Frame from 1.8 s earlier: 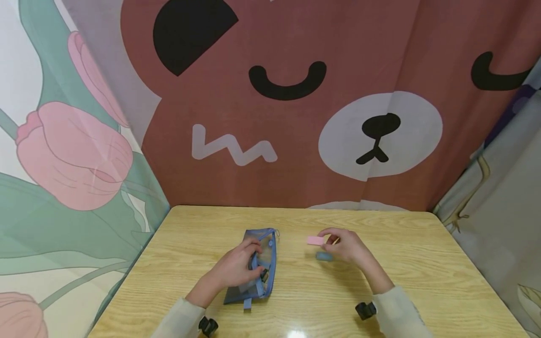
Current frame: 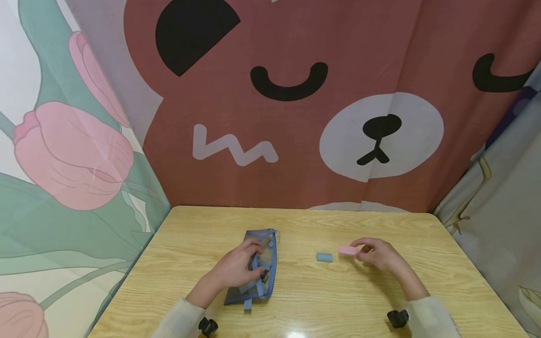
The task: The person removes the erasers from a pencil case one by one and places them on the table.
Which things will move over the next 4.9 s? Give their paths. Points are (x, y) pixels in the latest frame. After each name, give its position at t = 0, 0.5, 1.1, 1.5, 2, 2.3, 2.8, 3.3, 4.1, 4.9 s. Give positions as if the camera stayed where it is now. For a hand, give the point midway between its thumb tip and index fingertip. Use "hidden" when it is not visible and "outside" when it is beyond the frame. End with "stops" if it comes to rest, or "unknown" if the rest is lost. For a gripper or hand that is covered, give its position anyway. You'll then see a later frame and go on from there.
right hand: (357, 253) (356, 256) (355, 258) (354, 258) (353, 258) (353, 256) (355, 250) (350, 247) (339, 245) (329, 246)

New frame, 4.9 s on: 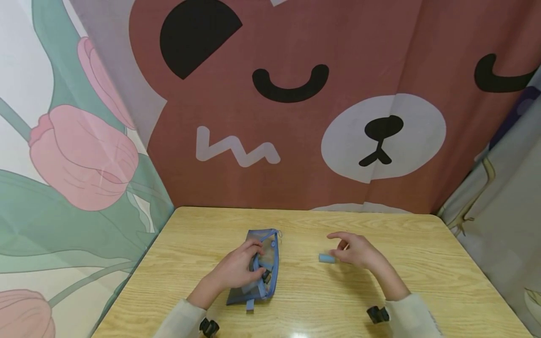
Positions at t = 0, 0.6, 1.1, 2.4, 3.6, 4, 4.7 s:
right hand: (330, 247) (318, 248) (306, 251) (285, 258) (273, 266) stops

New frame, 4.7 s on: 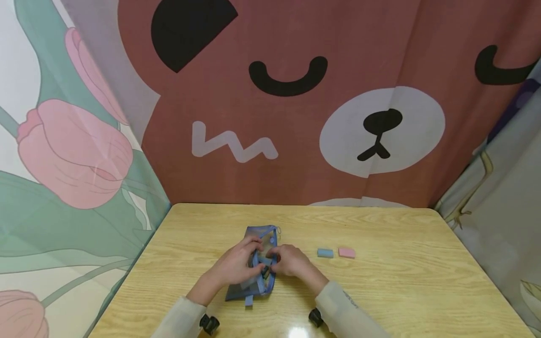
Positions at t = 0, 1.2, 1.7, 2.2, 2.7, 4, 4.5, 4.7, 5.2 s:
gray-blue eraser: hidden (265, 259) (266, 256) (269, 255) (272, 256) (284, 255) (290, 257) (293, 258) (303, 261)
right hand: (271, 264) (271, 262) (272, 258) (275, 257) (279, 257) (290, 256) (296, 258) (299, 259) (310, 263)

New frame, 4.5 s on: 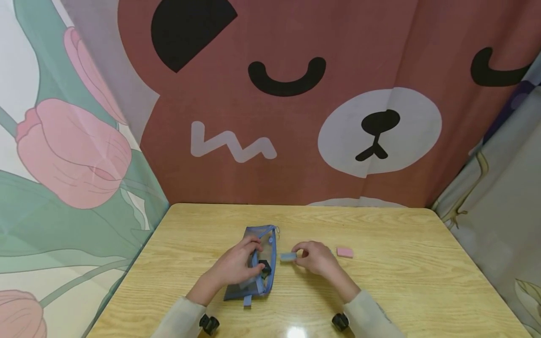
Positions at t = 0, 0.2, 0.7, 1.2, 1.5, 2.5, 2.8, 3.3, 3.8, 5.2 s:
gray-blue eraser: (288, 256) (291, 257) (302, 260) (311, 263) (314, 264) (321, 265) stops
right hand: (295, 258) (298, 259) (308, 262) (318, 266) (322, 266) (330, 266) (330, 267) (330, 268) (328, 267) (316, 254)

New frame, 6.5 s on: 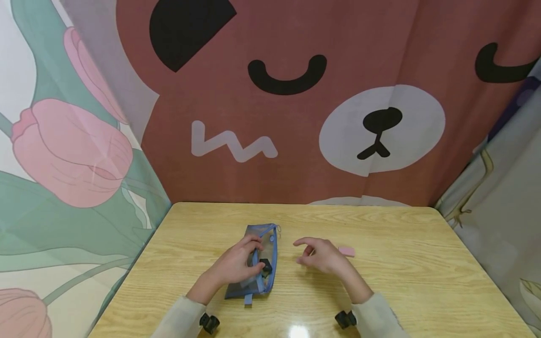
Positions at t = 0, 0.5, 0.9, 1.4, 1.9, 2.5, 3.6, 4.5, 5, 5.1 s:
right hand: (297, 253) (290, 257) (282, 260) (277, 263) (273, 265) (269, 267) (267, 267) (268, 268) (273, 265) (274, 264)

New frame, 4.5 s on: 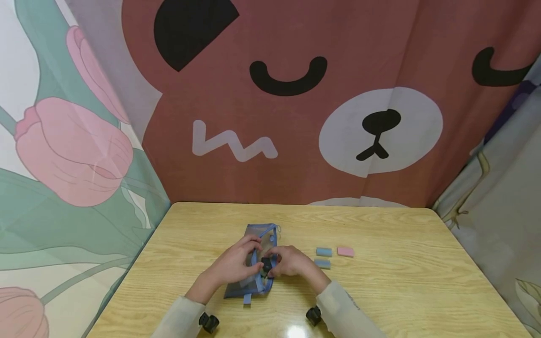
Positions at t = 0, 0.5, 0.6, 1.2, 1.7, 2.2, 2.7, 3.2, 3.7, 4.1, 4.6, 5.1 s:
black eraser: (267, 264) (271, 262) (272, 261) (281, 257) (288, 255) (296, 257) (305, 258) (313, 258) (322, 259) (329, 260) (339, 259) (345, 260)
right hand: (268, 268) (272, 265) (274, 264) (281, 261) (289, 260) (297, 262) (307, 262) (315, 262) (323, 263) (331, 264) (340, 264) (346, 264)

